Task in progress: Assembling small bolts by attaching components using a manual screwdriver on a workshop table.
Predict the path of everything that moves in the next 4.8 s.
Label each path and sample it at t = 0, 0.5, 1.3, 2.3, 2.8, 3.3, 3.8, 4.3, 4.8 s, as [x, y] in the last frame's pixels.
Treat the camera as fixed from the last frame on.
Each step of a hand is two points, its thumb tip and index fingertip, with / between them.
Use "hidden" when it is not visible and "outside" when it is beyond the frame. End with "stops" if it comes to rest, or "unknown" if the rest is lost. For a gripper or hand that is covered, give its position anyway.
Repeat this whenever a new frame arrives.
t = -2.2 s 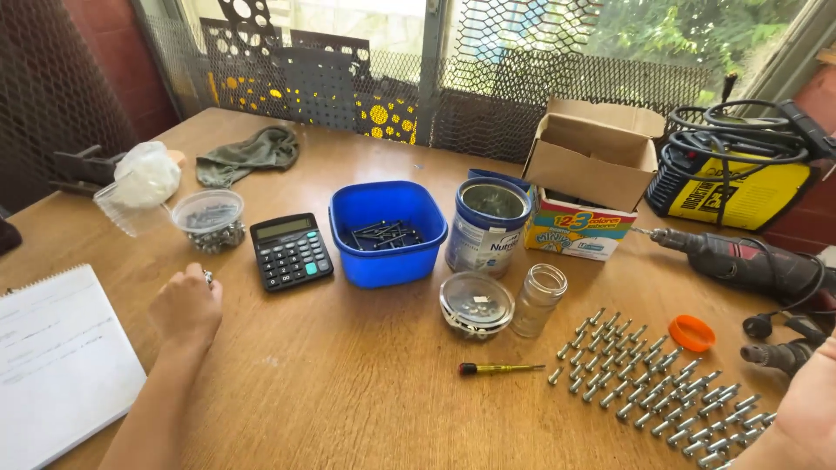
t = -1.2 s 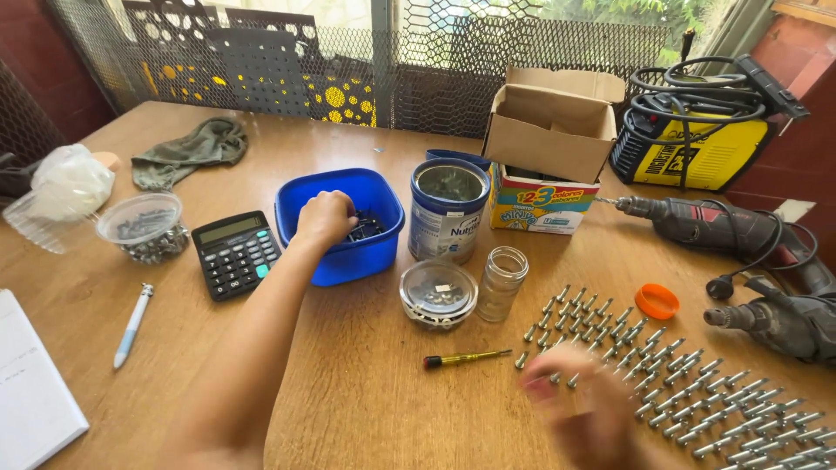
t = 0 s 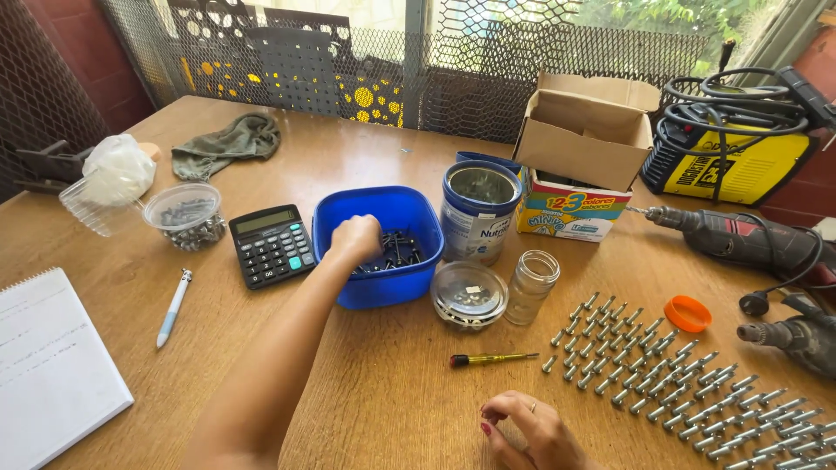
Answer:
silver screw with black washer: hidden [401, 240] [415, 310] [414, 323] stops
silver screw with black washer: hidden hidden hidden hidden [397, 259] [421, 283] [396, 316] [394, 330] [397, 328]
left hand: [368, 250]/[375, 248] [397, 224]/[398, 217] [370, 250]/[367, 243] [368, 272]/[374, 268] [396, 246]/[402, 241] [426, 272]/[430, 270] [386, 267]/[385, 258] [369, 278]/[373, 269] [361, 274]/[366, 268]
right hand: [483, 424]/[484, 415] [425, 256]/[423, 238] [414, 307]/[413, 296] [429, 290]/[425, 278] [445, 274]/[441, 262] [426, 287]/[425, 271] [406, 317]/[395, 307] [396, 318]/[395, 318] [392, 311]/[396, 307]

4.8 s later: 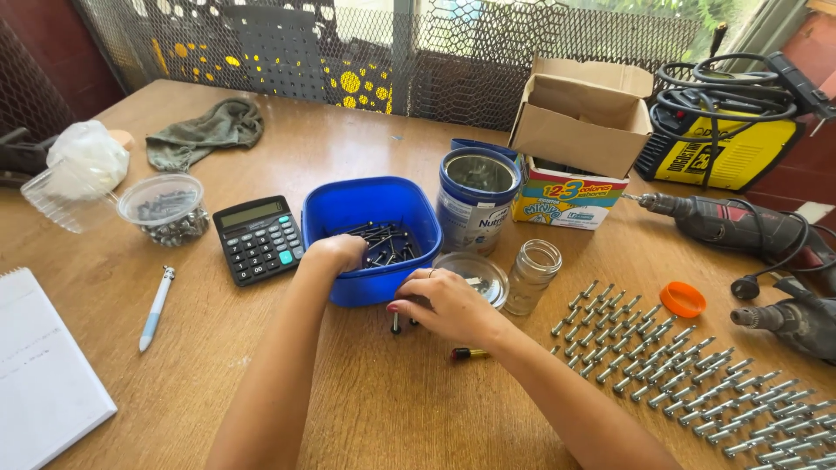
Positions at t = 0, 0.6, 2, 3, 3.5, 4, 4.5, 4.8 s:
silver screw with black washer: hidden hidden hidden hidden hidden [383, 233] [403, 233] [373, 239]
left hand: [354, 266]/[359, 260] [365, 261]/[373, 258] [377, 260]/[380, 244] [370, 254]/[368, 247] [375, 255]/[374, 245] [370, 238]/[370, 227] [388, 242]/[387, 220] [365, 200]/[363, 184]
right hand: [392, 305]/[395, 301] [420, 265]/[414, 273] [379, 317]/[374, 310] [386, 305]/[382, 288] [411, 274]/[407, 261] [442, 247]/[432, 233] [425, 242]/[416, 230] [404, 241]/[389, 233]

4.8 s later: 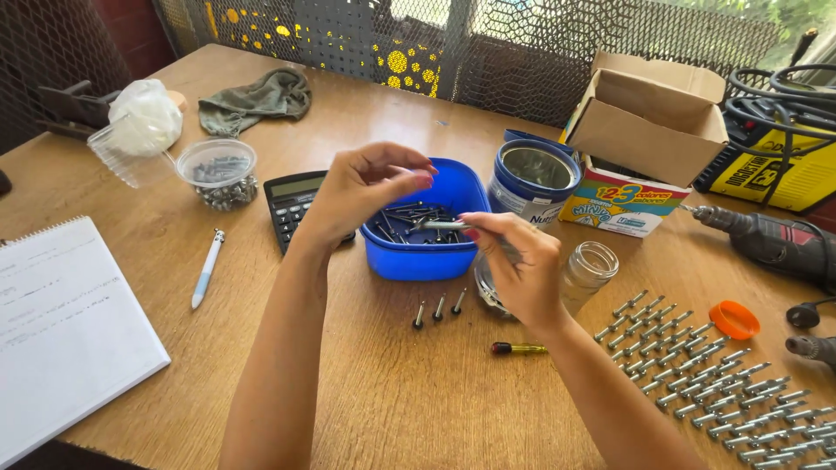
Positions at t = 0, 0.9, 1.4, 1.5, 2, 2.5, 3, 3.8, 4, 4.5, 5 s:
silver screw with black washer: [444, 225] [396, 326] stops
silver screw with black washer: hidden hidden hidden hidden hidden hidden hidden [423, 220] [446, 216] [453, 263] [366, 325]
left hand: [433, 183]/[431, 166] [403, 215]/[398, 214] [403, 229]/[402, 223] [398, 237]/[398, 227] [383, 222]/[382, 222] [385, 227]/[388, 227] [383, 220]/[384, 221] [416, 206]/[421, 188] [432, 203]/[440, 177] [453, 232]/[464, 220] [446, 215]/[449, 192]
right hand: [470, 229]/[456, 220] [401, 315]/[400, 317] [451, 262]/[436, 251] [467, 255]/[454, 238] [479, 248]/[469, 227] [480, 245]/[474, 226] [483, 245]/[476, 228] [484, 247]/[475, 234] [490, 232]/[477, 222] [454, 258]/[454, 232] [368, 322]/[373, 312]

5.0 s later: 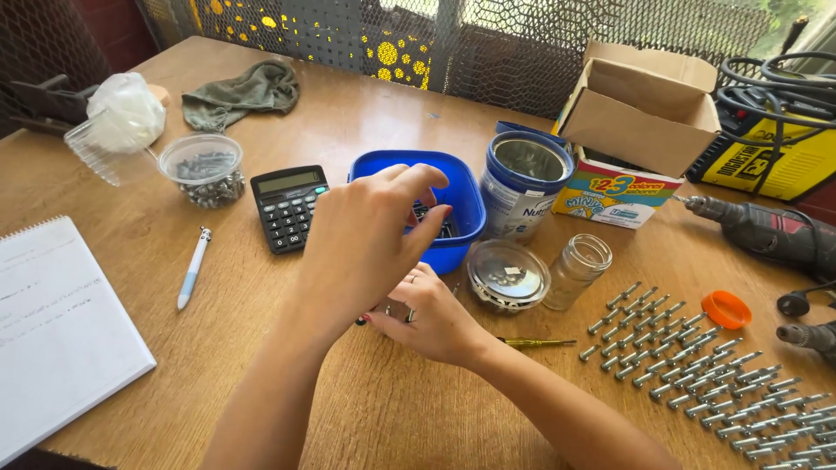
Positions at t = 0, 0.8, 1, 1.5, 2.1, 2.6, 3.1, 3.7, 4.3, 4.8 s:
silver screw with black washer: hidden hidden hidden hidden hidden [442, 165] [516, 222] [496, 286] [463, 315] [465, 314]
left hand: [442, 207]/[444, 183] [440, 212]/[435, 193] [422, 204]/[420, 191] [397, 186]/[399, 185] [391, 190]/[388, 188] [437, 186]/[432, 179] [520, 242]/[516, 221] [432, 212]/[443, 188] [429, 205]/[420, 198] [404, 211]/[399, 206]
right hand: [364, 316]/[369, 307] [370, 331]/[366, 315] [386, 313]/[379, 288] [516, 220]/[513, 199] [553, 215]/[549, 187] [519, 241]/[515, 216] [515, 255]/[506, 230] [507, 276]/[500, 271] [469, 307]/[458, 307] [495, 288]/[487, 282]

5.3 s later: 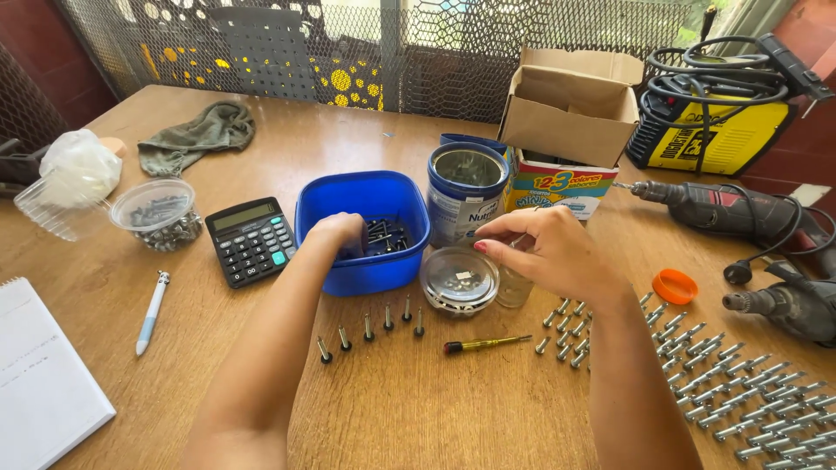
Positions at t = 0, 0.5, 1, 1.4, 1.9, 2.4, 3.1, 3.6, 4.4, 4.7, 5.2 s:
small glass jar: [515, 286] [515, 286] [515, 286] [534, 269] [628, 233] [635, 237] stops
small round clear lidded container: [458, 282] [458, 282] [458, 282] [458, 282] [458, 282] [464, 275] [575, 233] stops
blue and white tin can: [465, 195] [465, 195] [465, 195] [465, 195] [465, 195] [465, 195] [464, 196] [486, 228] [499, 239] stops
silver screw with black washer: hidden hidden hidden hidden hidden hidden hidden hidden [419, 228] [424, 247] [401, 343]
left hand: [361, 259]/[365, 248] [349, 238]/[353, 231] [356, 225]/[357, 227] [358, 229]/[358, 231] [363, 229]/[363, 230] [362, 236]/[362, 232] [366, 228]/[364, 230] [359, 226]/[356, 217] [404, 236]/[407, 214] [407, 265]/[413, 249] [360, 240]/[360, 218]
right hand: [482, 250]/[475, 239] [483, 245]/[475, 237] [504, 249]/[501, 220] [528, 262]/[520, 238] [615, 221]/[627, 201] [476, 314]/[468, 294] [480, 194]/[493, 160] [490, 229]/[482, 215] [447, 238]/[438, 229] [442, 241]/[434, 239] [402, 332]/[408, 331]

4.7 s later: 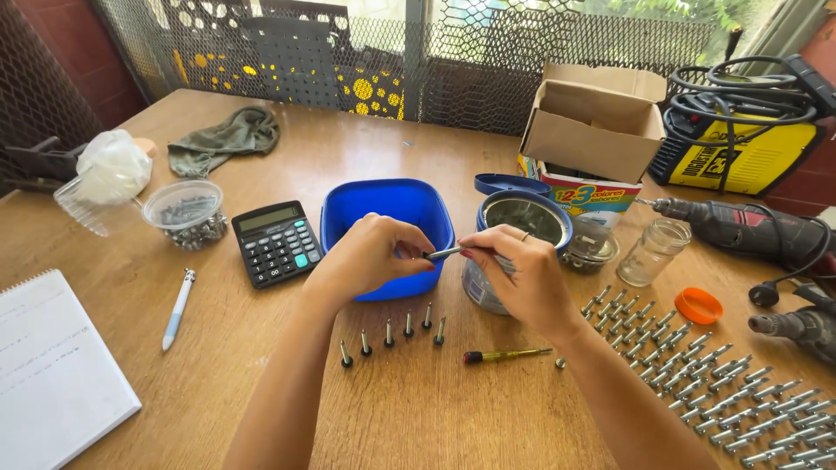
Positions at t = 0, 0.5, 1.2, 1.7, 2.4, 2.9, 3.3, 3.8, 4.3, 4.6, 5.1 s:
silver screw with black washer: [444, 253] [417, 347] [418, 340] stops
silver screw with black washer: hidden hidden hidden hidden [379, 246] [421, 281] [409, 311] [393, 348] [403, 349] stops
left hand: [426, 271]/[431, 255] [379, 246]/[380, 224] [383, 261]/[391, 245] [385, 274]/[388, 266] [375, 237]/[367, 234] [411, 263]/[408, 267] [411, 302]/[421, 306] [410, 272]/[407, 271] [405, 269]/[404, 265] [404, 266]/[401, 262] [382, 252]/[387, 248]
right hand: [462, 249]/[454, 246] [418, 336]/[424, 336] [442, 292]/[442, 280] [469, 282]/[465, 268] [489, 270]/[484, 259] [449, 278]/[443, 259] [428, 315]/[434, 302] [406, 338]/[412, 340] [413, 334]/[411, 341] [412, 334]/[409, 339] [452, 286]/[439, 268]

